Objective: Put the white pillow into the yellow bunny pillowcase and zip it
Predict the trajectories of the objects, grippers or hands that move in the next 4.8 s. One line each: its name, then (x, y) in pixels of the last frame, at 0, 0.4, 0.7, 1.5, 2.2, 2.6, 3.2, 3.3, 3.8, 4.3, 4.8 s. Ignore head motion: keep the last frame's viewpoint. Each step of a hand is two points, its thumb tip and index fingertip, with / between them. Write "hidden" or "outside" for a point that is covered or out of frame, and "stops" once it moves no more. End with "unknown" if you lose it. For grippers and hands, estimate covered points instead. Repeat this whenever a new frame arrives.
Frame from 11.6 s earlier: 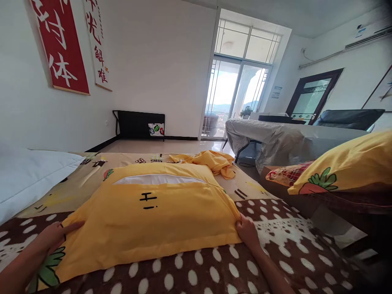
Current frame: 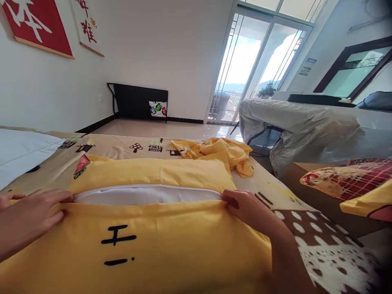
yellow pillowcase with white pillow inside: (150, 229) (158, 227) (154, 222) (150, 225) (152, 220) (152, 219) stops
left hand: (61, 206)/(68, 202) (191, 234)/(194, 238) (223, 207)/(223, 205) (218, 225)/(213, 222) (232, 200)/(231, 206) (230, 198)/(226, 202) (229, 198)/(228, 200) (228, 199)/(230, 203) (228, 201)/(229, 204) (228, 200)/(228, 204) (229, 196)/(225, 194)
right hand: (231, 203)/(225, 207) (233, 207)/(226, 207) (235, 204)/(233, 207) (231, 206)/(238, 216) (233, 199)/(237, 209) (234, 198)/(238, 209) (235, 198)/(239, 208) (236, 198)/(239, 208) (236, 198)/(240, 208) (236, 199)/(239, 208) (231, 201)/(237, 209)

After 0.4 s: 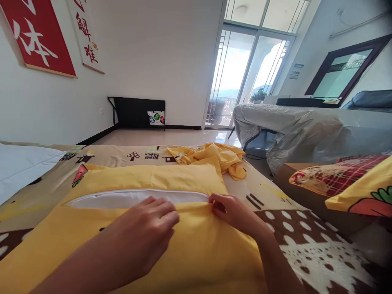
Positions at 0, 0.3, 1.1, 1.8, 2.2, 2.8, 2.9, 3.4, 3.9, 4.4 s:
yellow pillowcase with white pillow inside: (144, 227) (143, 224) (138, 226) (141, 222) stops
left hand: (169, 228)/(173, 233) (207, 207)/(208, 205) (201, 224)/(198, 222) (214, 200)/(215, 206) (214, 198)/(211, 203) (212, 199)/(213, 201) (212, 199)/(214, 204) (212, 201)/(214, 205) (212, 200)/(213, 204) (213, 197)/(210, 195)
right hand: (217, 207)/(212, 208) (219, 205)/(217, 207) (216, 206)/(221, 215) (215, 199)/(220, 209) (215, 198)/(221, 208) (217, 198)/(222, 208) (217, 198)/(222, 208) (217, 198)/(223, 208) (217, 198)/(222, 207) (213, 201)/(221, 209)

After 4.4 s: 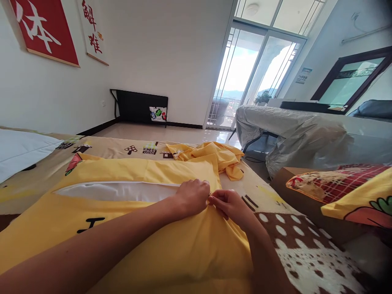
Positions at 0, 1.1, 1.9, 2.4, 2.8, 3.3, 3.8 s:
yellow pillowcase with white pillow inside: (130, 212) (130, 211) (130, 211) (130, 211) (132, 213) (137, 226) (136, 230)
left hand: (206, 195)/(204, 193) (194, 190)/(192, 192) unknown
right hand: (205, 198)/(213, 207) (213, 194)/(210, 192) (205, 206)/(204, 210) (200, 199)/(197, 202) (203, 199)/(200, 204) stops

